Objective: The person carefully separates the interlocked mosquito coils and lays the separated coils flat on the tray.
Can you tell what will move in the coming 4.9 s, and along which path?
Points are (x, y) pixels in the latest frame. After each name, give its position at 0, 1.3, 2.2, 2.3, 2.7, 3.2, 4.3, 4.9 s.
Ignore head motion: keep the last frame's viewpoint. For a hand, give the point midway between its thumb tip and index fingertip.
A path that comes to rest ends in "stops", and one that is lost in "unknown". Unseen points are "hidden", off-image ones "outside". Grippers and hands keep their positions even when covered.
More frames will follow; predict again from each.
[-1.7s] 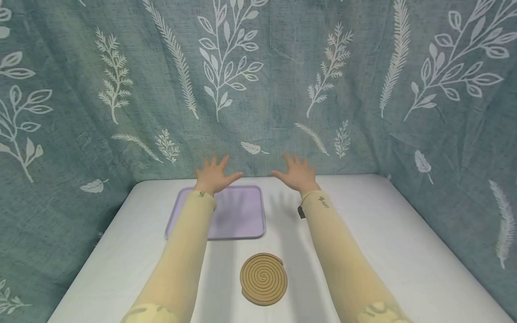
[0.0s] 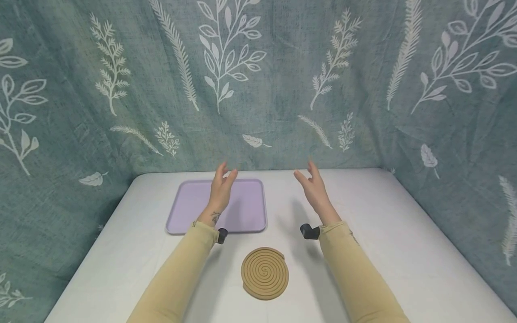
left hand: (238, 165) (245, 194) (250, 215) (251, 217) (253, 223) (256, 233) (261, 259) (261, 261)
right hand: (307, 166) (304, 197) (298, 217) (298, 220) (294, 228) (290, 236) (282, 251) (280, 256)

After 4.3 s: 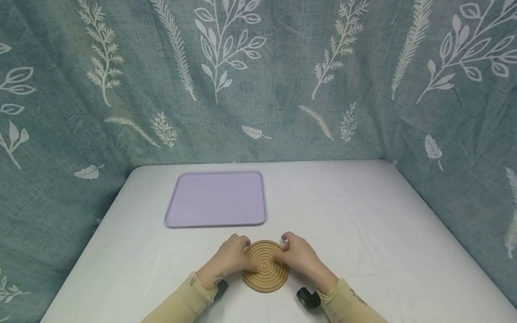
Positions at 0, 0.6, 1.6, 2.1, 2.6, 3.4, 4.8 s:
tan spiral mosquito coil: (266, 266) (265, 267) (266, 260) (264, 237) (264, 214) (264, 165) (260, 156)
tan spiral mosquito coil: (266, 266) (265, 267) (266, 260) (264, 237) (264, 214) (264, 165) (261, 156)
left hand: (261, 254) (261, 255) (263, 249) (263, 231) (262, 208) (261, 161) (260, 150)
right hand: (283, 245) (280, 251) (280, 243) (281, 224) (281, 210) (281, 163) (276, 153)

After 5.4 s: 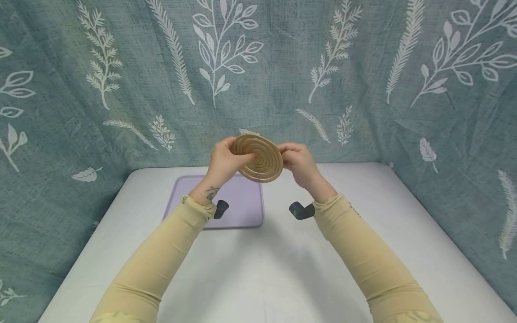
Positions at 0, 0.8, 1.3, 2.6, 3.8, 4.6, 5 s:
tan spiral mosquito coil: (260, 159) (266, 163) (269, 165) (272, 165) (273, 166) (276, 162) (276, 158)
left hand: (258, 151) (263, 152) (267, 155) (262, 160) (264, 162) (260, 160) (260, 158)
right hand: (281, 154) (267, 150) (266, 154) (274, 158) (279, 161) (289, 156) (288, 153)

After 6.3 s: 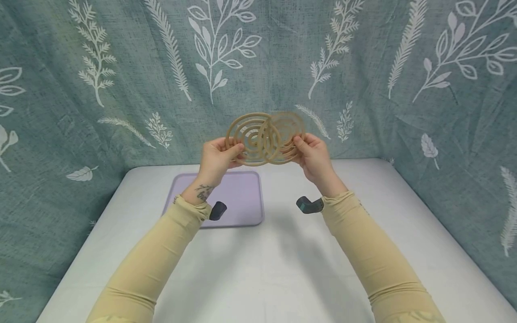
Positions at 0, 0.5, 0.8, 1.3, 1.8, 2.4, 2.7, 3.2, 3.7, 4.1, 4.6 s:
tan spiral mosquito coil: (253, 139) (250, 142) (248, 142) (244, 139) (230, 134) (186, 126) (181, 128) (188, 156) (191, 189) (194, 196) (193, 200)
tan spiral mosquito coil: (282, 137) (283, 140) (285, 140) (291, 137) (307, 132) (348, 123) (351, 122) (349, 123) (350, 125) stops
left hand: (251, 145) (246, 145) (243, 144) (241, 143) (226, 138) (184, 133) (179, 135) (188, 158) (192, 187) (193, 194) (191, 201)
right hand: (297, 139) (298, 142) (301, 141) (308, 138) (326, 134) (364, 126) (368, 126) (366, 126) (367, 128) stops

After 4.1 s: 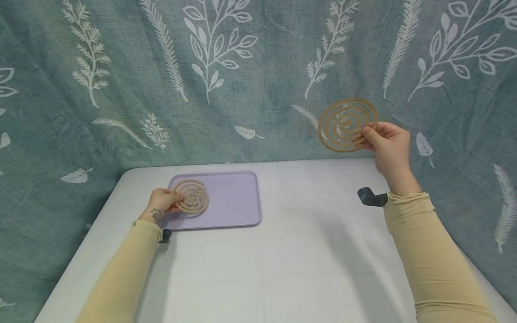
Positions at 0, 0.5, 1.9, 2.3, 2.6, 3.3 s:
tan spiral mosquito coil: (348, 126) (349, 126) (262, 166) (241, 187) (237, 199) (233, 202)
left hand: (190, 195) (188, 203) (190, 205) (216, 221) (226, 227) (228, 230)
right hand: (364, 129) (365, 130) (279, 164) (254, 185) (247, 198) (242, 212)

